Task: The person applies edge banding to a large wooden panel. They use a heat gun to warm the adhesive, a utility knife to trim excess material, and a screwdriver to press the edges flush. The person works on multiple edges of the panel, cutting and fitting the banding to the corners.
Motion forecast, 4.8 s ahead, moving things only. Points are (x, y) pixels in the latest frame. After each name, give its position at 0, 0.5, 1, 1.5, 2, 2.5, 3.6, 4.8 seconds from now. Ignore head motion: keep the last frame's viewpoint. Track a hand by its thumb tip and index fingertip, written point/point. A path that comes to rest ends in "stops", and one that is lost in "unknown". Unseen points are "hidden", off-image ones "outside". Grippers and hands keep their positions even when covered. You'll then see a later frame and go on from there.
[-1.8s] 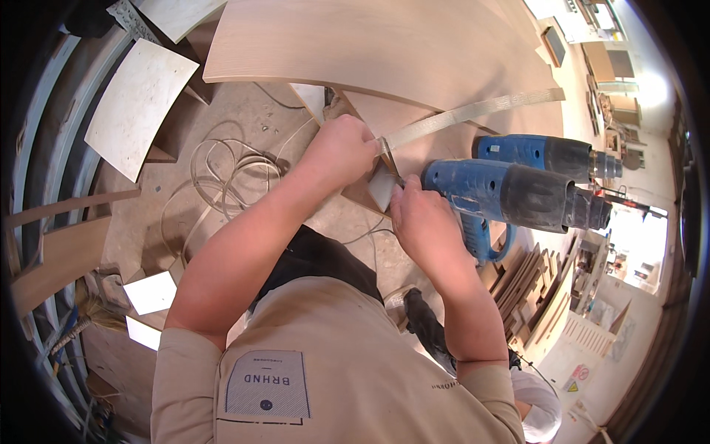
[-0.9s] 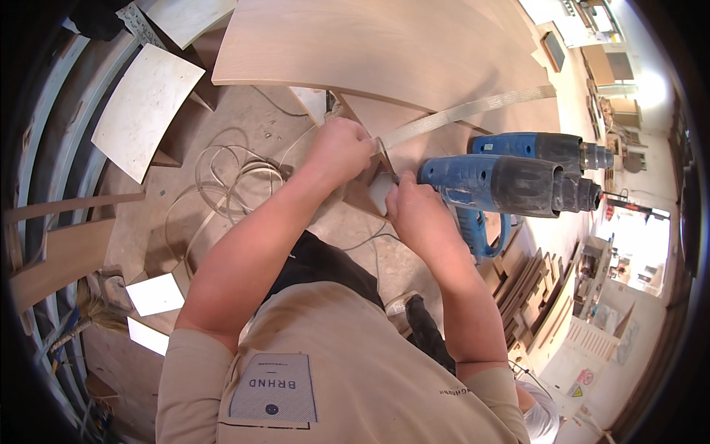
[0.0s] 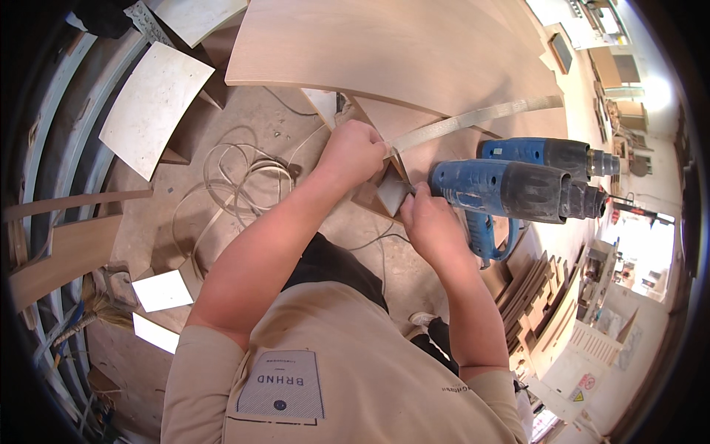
utility knife: (407, 183) (410, 184) (442, 203) (508, 204) (324, 191) (241, 219) (231, 243) (301, 233)
long coiled edge banding: (248, 180) (249, 182) (215, 209) (185, 241) (153, 287) (156, 303) (166, 257) (177, 283)
curved edge banding offcut: (477, 115) (475, 118) (463, 128) (479, 168) (256, 159) (181, 176) (237, 122) (293, 184)
left hand: (387, 148)/(380, 154) (387, 150)/(381, 157) (404, 159)/(405, 162) (348, 227)/(356, 224) (232, 309)/(254, 307) (222, 330)/(233, 331) (207, 273)/(219, 280) (187, 244)/(187, 237)
right hand: (410, 200)/(418, 197) (413, 202)/(422, 192) (440, 211)/(443, 206) (461, 170)/(468, 139) (262, 183)/(297, 147) (210, 225)/(226, 207) (194, 244)/(199, 230) (265, 230)/(271, 225)

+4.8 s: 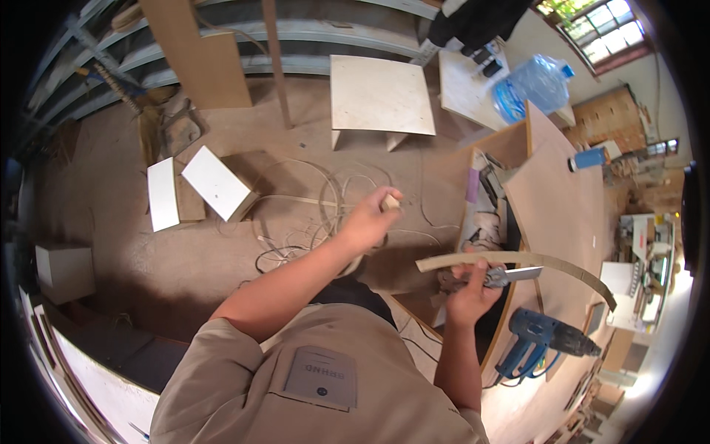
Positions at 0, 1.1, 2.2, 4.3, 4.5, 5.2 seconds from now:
utility knife: (495, 277) (438, 286) (399, 257) (398, 235) (278, 132) (418, 253)
long coiled edge banding: (338, 211) (331, 202) (345, 210) (297, 227) (300, 227) (354, 195)
curved edge banding offcut: (521, 258) (432, 252) (369, 251) hidden (149, 93) hidden
left hand: (397, 209)/(396, 205) (382, 222)/(382, 225) (361, 238)/(371, 247) (362, 238)/(356, 243) (356, 249)/(350, 252) (423, 223)/(429, 209)
right hand: (479, 261)/(478, 261) (420, 282)/(424, 282) (377, 263)/(380, 269) (389, 221)/(386, 220) (274, 178)/(278, 149) (391, 254)/(397, 237)

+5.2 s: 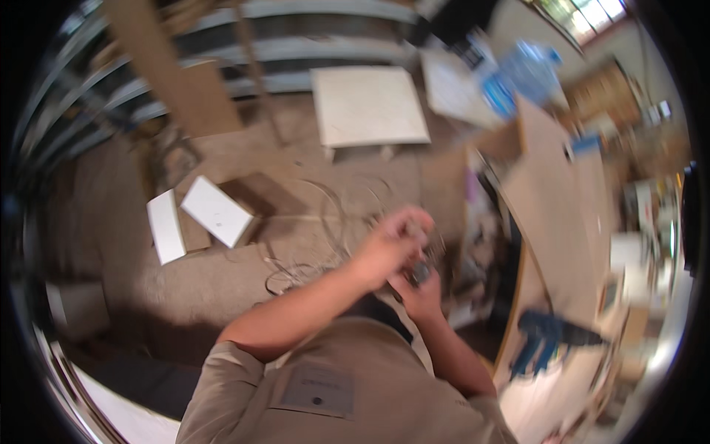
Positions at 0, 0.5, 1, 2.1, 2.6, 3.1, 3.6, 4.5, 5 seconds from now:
utility knife: (419, 270) (507, 271) (495, 317) (512, 305) (511, 295) (508, 300) (506, 298) (500, 299) (501, 303)
long coiled edge banding: (349, 222) (370, 225) (377, 219) (383, 218) (382, 216) stops
short edge banding strip: hidden (493, 266) (497, 277) (515, 296) (525, 288) stops
left hand: (420, 242)/(425, 227) (443, 282)/(432, 294) (465, 273)/(448, 275) (493, 285)/(477, 290) (503, 279)/(490, 279) (508, 276)/(495, 275) stops
right hand: (393, 274)/(398, 256) (500, 275)/(484, 263) (489, 303)/(481, 302) (503, 295)/(503, 301) (506, 288)/(504, 293) (505, 305)/(503, 311) (504, 302)/(498, 310) (495, 301)/(488, 313) (497, 305)/(489, 315)

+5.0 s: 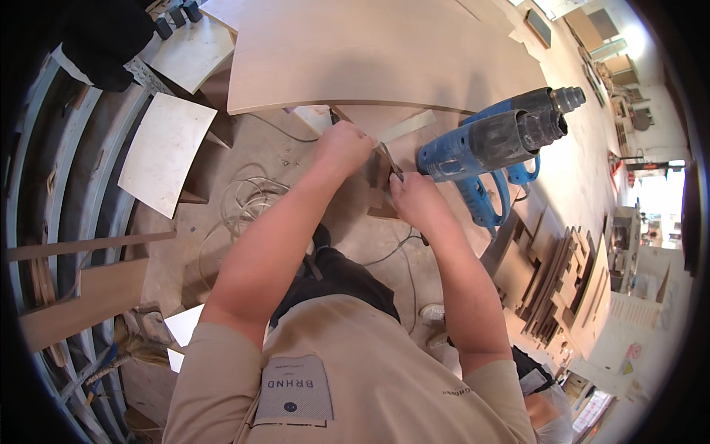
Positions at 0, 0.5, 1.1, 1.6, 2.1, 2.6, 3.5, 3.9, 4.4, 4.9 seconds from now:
utility knife: (396, 170) (404, 186) (336, 159) (382, 204) (399, 274) (390, 305) (536, 273) (577, 208) (559, 139) (522, 90)
long coiled edge banding: (253, 200) (237, 210) (211, 241) (226, 263) (486, 237) stops
short edge banding strip: (406, 127) (375, 121) (297, 202) (329, 210) (358, 285) (343, 307) (466, 270) (517, 232) (550, 192) (547, 157)
left hand: (371, 141)/(361, 149) (345, 142)/(337, 159) (271, 242)/(283, 240) (223, 232)/(224, 223) (273, 263)/(268, 242) (320, 314)/(325, 300) (455, 274)/(461, 262) (513, 235)/(518, 227) (548, 198)/(545, 190) (550, 167)/(545, 160)
right hand: (390, 179)/(399, 191) (388, 182)/(393, 185) (305, 158)/(307, 158) (357, 189)/(359, 190) (377, 267)/(379, 266) (367, 302)/(363, 302) (530, 275)/(532, 258) (571, 208)/(570, 205) (560, 149)/(559, 132) (524, 99)/(519, 85)

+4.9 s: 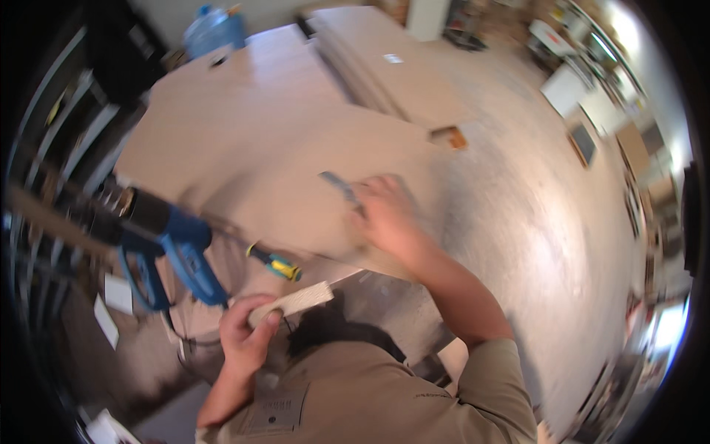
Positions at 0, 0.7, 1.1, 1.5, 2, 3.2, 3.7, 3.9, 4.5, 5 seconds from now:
short edge banding strip: (293, 302) (285, 289) (179, 144) (140, 167) (131, 167) (128, 176) (122, 174) (120, 173) (123, 175) (283, 176)
left hand: (280, 316)/(277, 302) (268, 306)/(246, 297) (188, 273)/(153, 263) (234, 280)/(200, 271) (241, 285)/(208, 273) (243, 285)/(209, 272) (243, 285)/(209, 272) (244, 286)/(210, 272) (243, 286)/(209, 274) (231, 318)/(194, 313)
right hand: (356, 213)/(356, 191) (323, 265)/(302, 268) (221, 173)/(199, 146) (165, 173)/(153, 153) (169, 176)/(155, 158) (164, 182)/(149, 167) (154, 182)/(141, 167) (150, 181)/(138, 166) (157, 187)/(147, 168) (332, 222)/(287, 218)

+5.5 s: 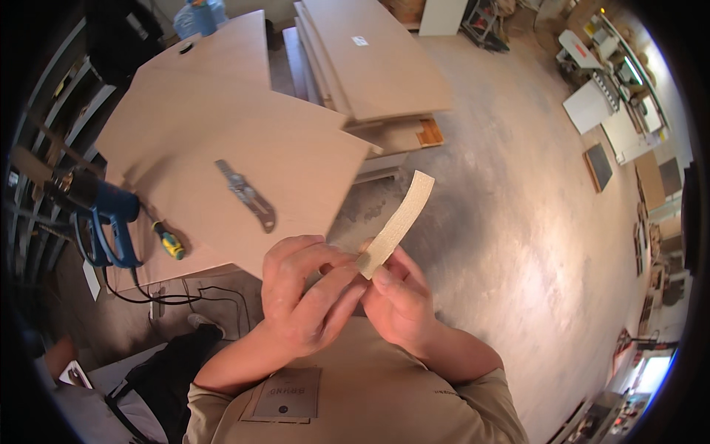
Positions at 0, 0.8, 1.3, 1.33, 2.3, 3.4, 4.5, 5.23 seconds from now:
short edge banding strip: (397, 225) (452, 133) (467, 110) (469, 111) (461, 122) (445, 118) stops
left hand: (351, 283)/(348, 265) (431, 168)/(433, 147) (465, 124)/(472, 110) (465, 122)/(471, 109) (457, 136)/(454, 129) (455, 137)/(451, 129) stops
right hand: (379, 273)/(356, 245) (453, 153)/(435, 144) (475, 122)/(454, 125) (477, 121)/(456, 125) (464, 116)/(462, 108) (449, 111)/(450, 104) (448, 112)/(451, 104) (444, 111)/(439, 117)

